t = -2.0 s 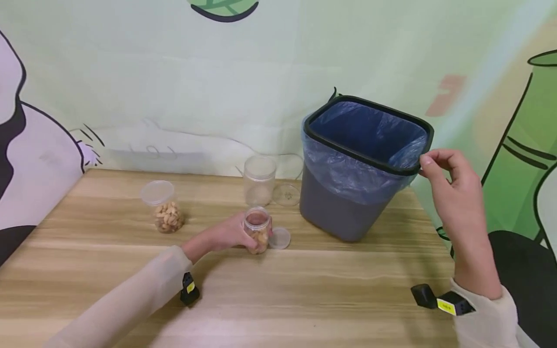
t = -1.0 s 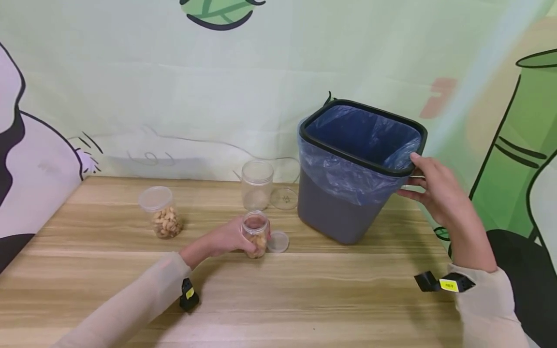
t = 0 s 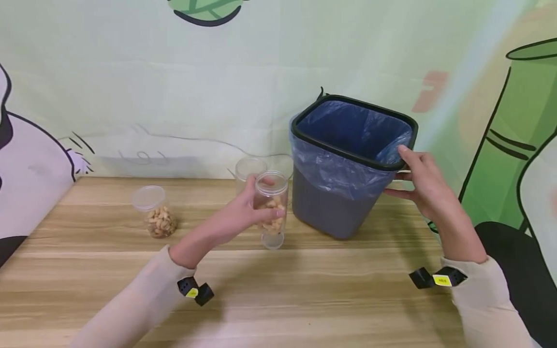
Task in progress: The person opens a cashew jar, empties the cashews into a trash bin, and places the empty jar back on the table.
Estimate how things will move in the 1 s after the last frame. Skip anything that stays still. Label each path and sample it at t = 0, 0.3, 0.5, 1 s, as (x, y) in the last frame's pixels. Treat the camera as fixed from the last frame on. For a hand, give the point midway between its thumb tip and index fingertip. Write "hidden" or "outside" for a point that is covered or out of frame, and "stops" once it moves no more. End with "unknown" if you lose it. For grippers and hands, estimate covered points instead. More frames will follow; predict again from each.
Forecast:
tall narrow clear jar: (272, 203) (276, 183) (277, 161) (270, 134)
left hand: (275, 195) (275, 177) (277, 158) (274, 132)

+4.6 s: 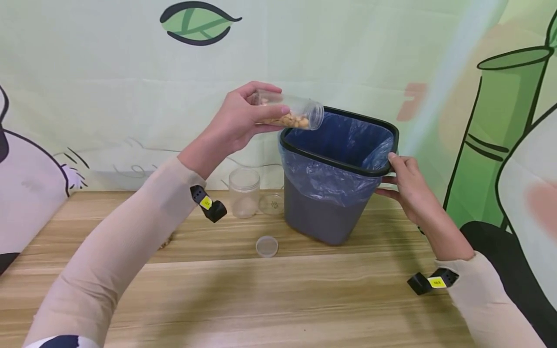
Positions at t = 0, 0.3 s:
tall narrow clear jar: (290, 110) (310, 119)
left hand: (282, 108) (302, 113)

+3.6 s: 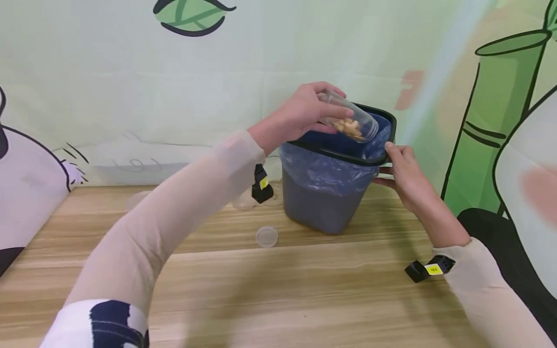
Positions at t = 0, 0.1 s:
tall narrow clear jar: (348, 117) (361, 120)

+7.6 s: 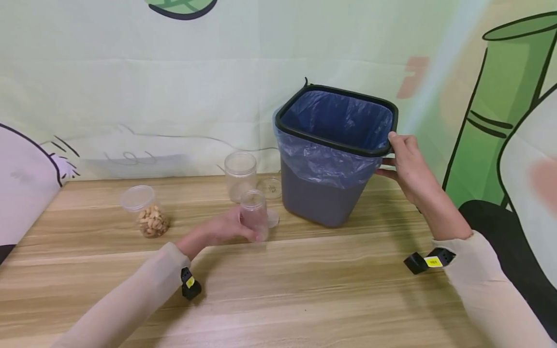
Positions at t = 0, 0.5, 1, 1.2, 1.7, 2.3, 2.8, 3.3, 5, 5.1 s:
tall narrow clear jar: (254, 215) (243, 202) stops
wide clear cashew jar: (147, 214) (147, 214) (147, 214) (147, 214) (147, 214) (147, 214) (147, 214) (146, 214) (186, 225) (194, 230)
wide clear jar lid: (138, 197) (138, 197) (138, 197) (138, 197) (138, 197) (138, 197) (138, 197) (137, 198) (182, 204) (189, 208)
left hand: (261, 221) (248, 205) (246, 207) (241, 204) (202, 221) (171, 230) (141, 225) (144, 208) (199, 218) (206, 218)
right hand: (378, 140) (379, 140) (379, 140) (379, 141) (369, 187) (312, 232) (264, 235) (205, 230) (183, 200) (188, 202)

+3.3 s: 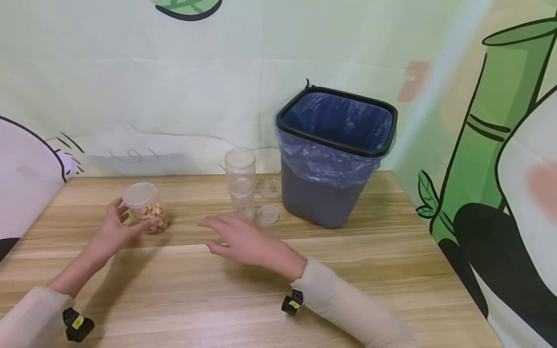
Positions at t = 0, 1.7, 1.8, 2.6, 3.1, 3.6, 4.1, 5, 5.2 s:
wide clear cashew jar: (148, 210) (187, 220) (194, 225) (233, 233) (243, 224) (256, 218) (259, 217) (252, 244) (256, 239)
wide clear jar lid: (139, 194) (183, 201) (190, 204) (228, 211) (240, 204) (254, 199) (258, 198) (257, 216) (263, 213)
left hand: (146, 204) (200, 215) (207, 216) (241, 225) (253, 220) (264, 215) (267, 213) (261, 236) (265, 229)
right hand: (206, 227) (184, 197) (189, 199) (224, 207) (236, 202) (246, 197) (252, 198) (246, 220) (252, 215)

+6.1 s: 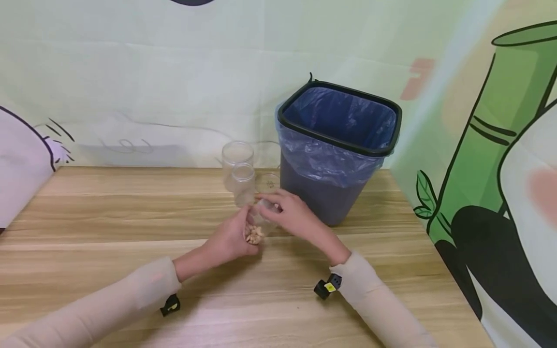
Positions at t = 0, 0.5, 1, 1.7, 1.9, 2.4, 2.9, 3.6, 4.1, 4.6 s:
wide clear cashew jar: (257, 227) (253, 227) (257, 232) (257, 230) (257, 232) (258, 232) (257, 232) (244, 232) (229, 223) (225, 224)
wide clear jar lid: (266, 209) (267, 215) (272, 225) (271, 222) (273, 224) (273, 225) (272, 224) (290, 222) (277, 224) (263, 235)
left hand: (256, 227) (251, 228) (253, 233) (254, 232) (254, 233) (255, 232) (254, 233) (248, 234) (235, 220) (233, 220)
right hand: (255, 201) (255, 210) (259, 216) (260, 214) (263, 207) (262, 215) (262, 213) (274, 207) (273, 221) (262, 228)

